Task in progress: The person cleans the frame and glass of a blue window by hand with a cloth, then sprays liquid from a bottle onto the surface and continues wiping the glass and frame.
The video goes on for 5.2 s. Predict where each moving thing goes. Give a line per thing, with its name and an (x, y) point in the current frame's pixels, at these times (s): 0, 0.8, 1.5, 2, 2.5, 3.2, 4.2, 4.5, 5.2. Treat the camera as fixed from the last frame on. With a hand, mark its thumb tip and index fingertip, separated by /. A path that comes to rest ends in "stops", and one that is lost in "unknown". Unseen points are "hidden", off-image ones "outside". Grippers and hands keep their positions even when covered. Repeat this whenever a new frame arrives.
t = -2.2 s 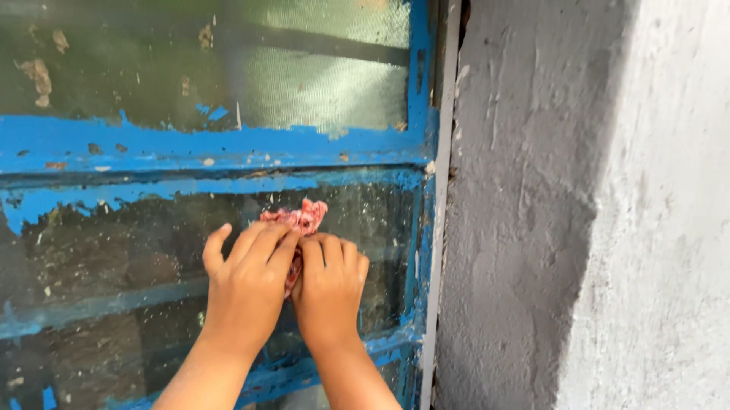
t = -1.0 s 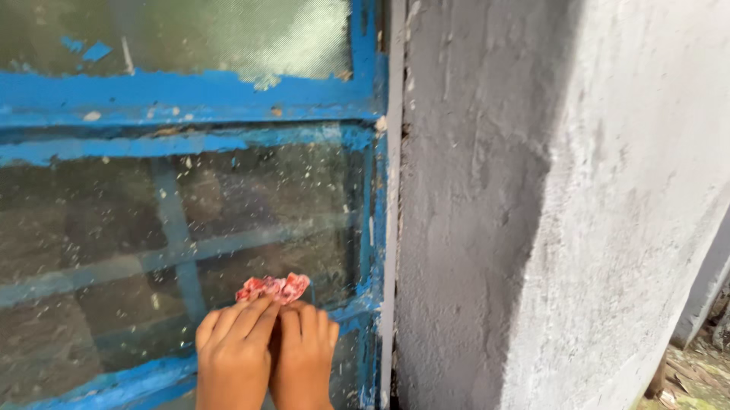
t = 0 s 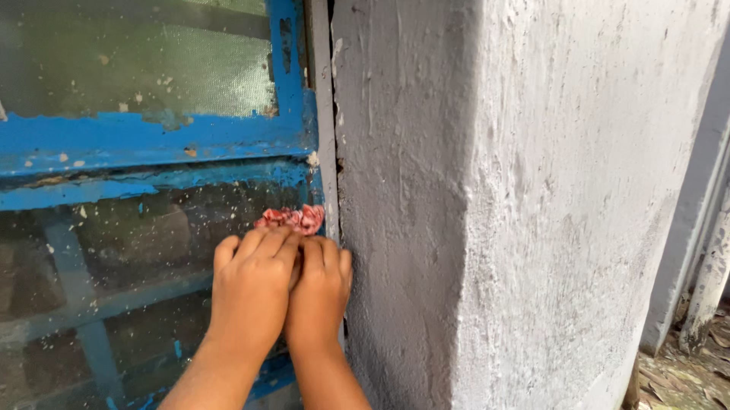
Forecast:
pink patterned cloth: (292, 223) (294, 320) (279, 339) (137, 353) outside outside (254, 353) (242, 355) outside
left hand: (292, 260)/(295, 238) (292, 358)/(291, 332) (254, 366)/(262, 339) (110, 391)/(111, 364) outside outside outside/(257, 363) outside/(240, 371) outside
right hand: (298, 257)/(301, 241) (302, 342)/(305, 336) (295, 347)/(302, 341) (167, 363)/(170, 353) outside outside (282, 359)/(282, 346) (264, 368)/(266, 359) outside

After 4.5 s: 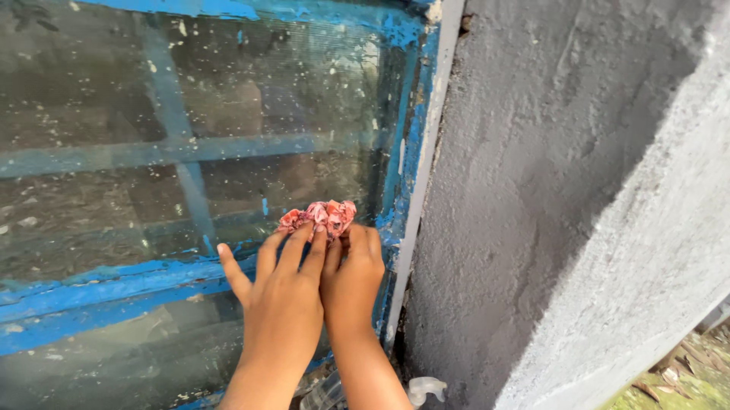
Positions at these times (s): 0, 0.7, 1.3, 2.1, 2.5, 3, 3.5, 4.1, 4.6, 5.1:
pink patterned cloth: (319, 220) (94, 230) outside (201, 174) (308, 179) (372, 187) (274, 164) outside outside (6, 280)
left hand: (306, 278)/(317, 233) (90, 295)/(91, 249) outside (214, 243)/(212, 177) (307, 241)/(312, 185) (363, 243)/(372, 194) (257, 245)/(267, 174) outside outside outside
right hand: (337, 237)/(340, 229) (137, 246)/(135, 230) outside (240, 194)/(237, 177) (334, 198)/(335, 186) (388, 211)/(391, 202) (300, 186)/(299, 181) outside outside (43, 292)/(31, 261)

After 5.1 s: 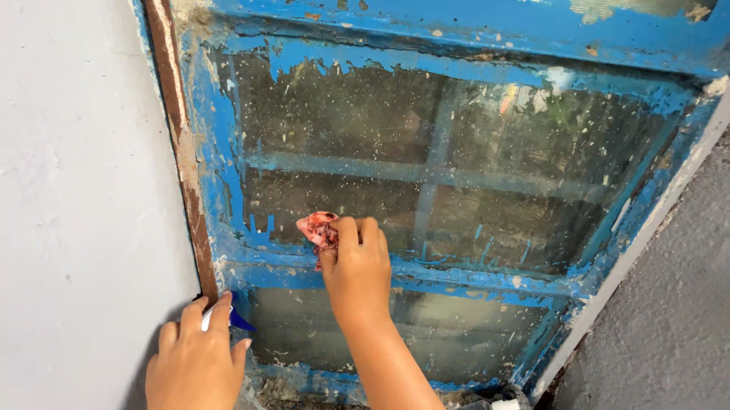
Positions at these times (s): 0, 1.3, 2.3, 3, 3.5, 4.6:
pink patterned cloth: (321, 233) (340, 279) (388, 338) (393, 344) (394, 346) (413, 347)
spray bottle with white and blue trigger head: (228, 330) (262, 393) outside outside outside (315, 407)
left hand: (244, 349)/(227, 294) (256, 348)/(256, 300) (296, 394)/(316, 339) (307, 376)/(309, 341) outside/(331, 361) (359, 385)/(342, 380)
right hand: (332, 247)/(337, 226) (346, 291)/(353, 264) (392, 346)/(400, 324) (395, 354)/(407, 333) (398, 356)/(407, 335) (417, 358)/(426, 339)

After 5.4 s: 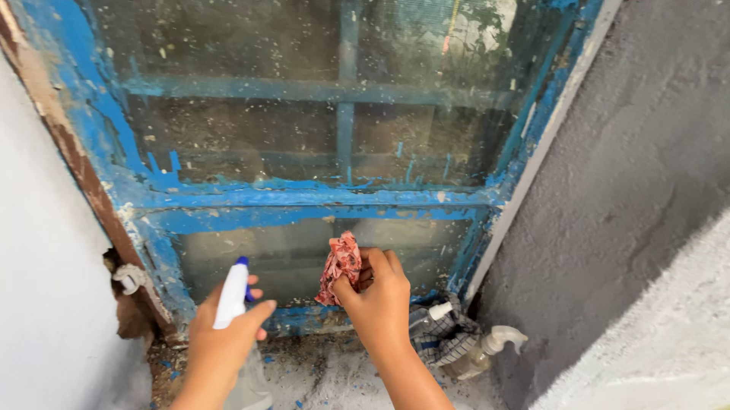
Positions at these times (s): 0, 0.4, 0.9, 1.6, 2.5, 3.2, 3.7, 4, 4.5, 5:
pink patterned cloth: (339, 268) (302, 273) (280, 273) (277, 280) (265, 278) (243, 244) (248, 233) (253, 236) (259, 262) (273, 292)
spray bottle with white and blue trigger head: (243, 359) (196, 363) (172, 361) (179, 361) (136, 335) stops
left hand: (270, 305)/(253, 281) (189, 298)/(178, 281) (149, 289)/(80, 270) (132, 284)/(133, 257) (188, 292)/(206, 286) (239, 281)/(245, 258) (256, 260)/(250, 234) (257, 260)/(257, 240) (259, 281)/(261, 274) (273, 312)/(269, 298)
right hand: (343, 276)/(351, 258) (306, 282)/(314, 266) (284, 282)/(292, 265) (282, 290)/(291, 269) (271, 287)/(278, 269) (266, 255)/(263, 236) (270, 254)/(267, 240) (272, 255)/(267, 239) (277, 282)/(271, 268) (289, 312)/(282, 300)

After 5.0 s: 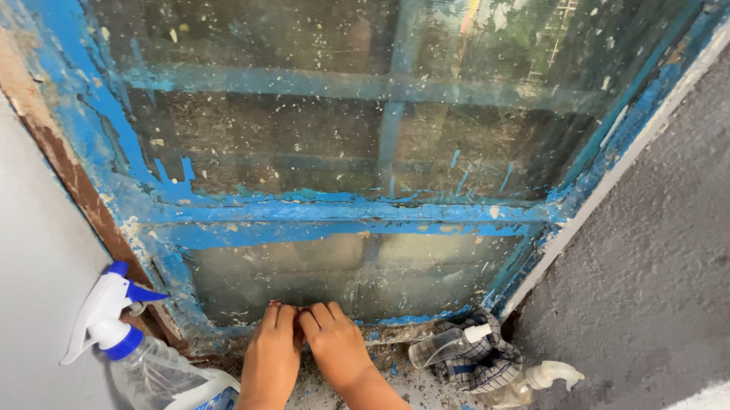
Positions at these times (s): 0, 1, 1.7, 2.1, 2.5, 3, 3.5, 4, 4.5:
pink patterned cloth: (294, 309) (338, 253) (348, 305) (382, 273) (422, 250) (398, 289) (382, 294) (325, 234) (289, 282)
left hand: (294, 331)/(289, 314) (336, 270)/(342, 260) (345, 324)/(349, 313) (380, 288)/(383, 277) (422, 266)/(427, 256) (395, 310)/(401, 301) (377, 311)/(380, 298) (326, 253)/(328, 243) (285, 303)/(289, 290)
right hand: (312, 334)/(305, 321) (354, 275)/(355, 259) (365, 324)/(362, 315) (393, 301)/(399, 284) (436, 271)/(441, 261) (413, 312)/(415, 305) (397, 312)/(396, 300) (346, 261)/(343, 241) (310, 308)/(302, 289)

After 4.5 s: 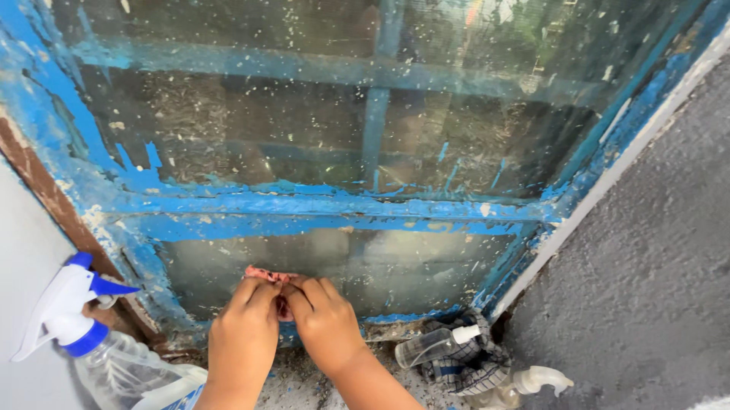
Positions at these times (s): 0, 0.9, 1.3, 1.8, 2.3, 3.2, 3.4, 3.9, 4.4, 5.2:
pink patterned cloth: (275, 281) (195, 254) (178, 268) (219, 314) (251, 254) (280, 307) (283, 319) (326, 253) (345, 252) (351, 302)
left hand: (270, 302)/(275, 289) (205, 282)/(201, 261) (196, 292)/(189, 275) (237, 326)/(237, 321) (253, 269)/(251, 259) (281, 318)/(279, 316) (283, 332)/(284, 323) (329, 273)/(329, 263) (347, 269)/(349, 259) (352, 315)/(352, 309)
right hand: (296, 309)/(288, 289) (233, 285)/(222, 263) (216, 299)/(201, 278) (261, 337)/(248, 319) (280, 276)/(271, 260) (303, 329)/(295, 318) (305, 340)/(297, 330) (350, 277)/(349, 266) (367, 274)/(367, 261) (371, 319)/(370, 310)

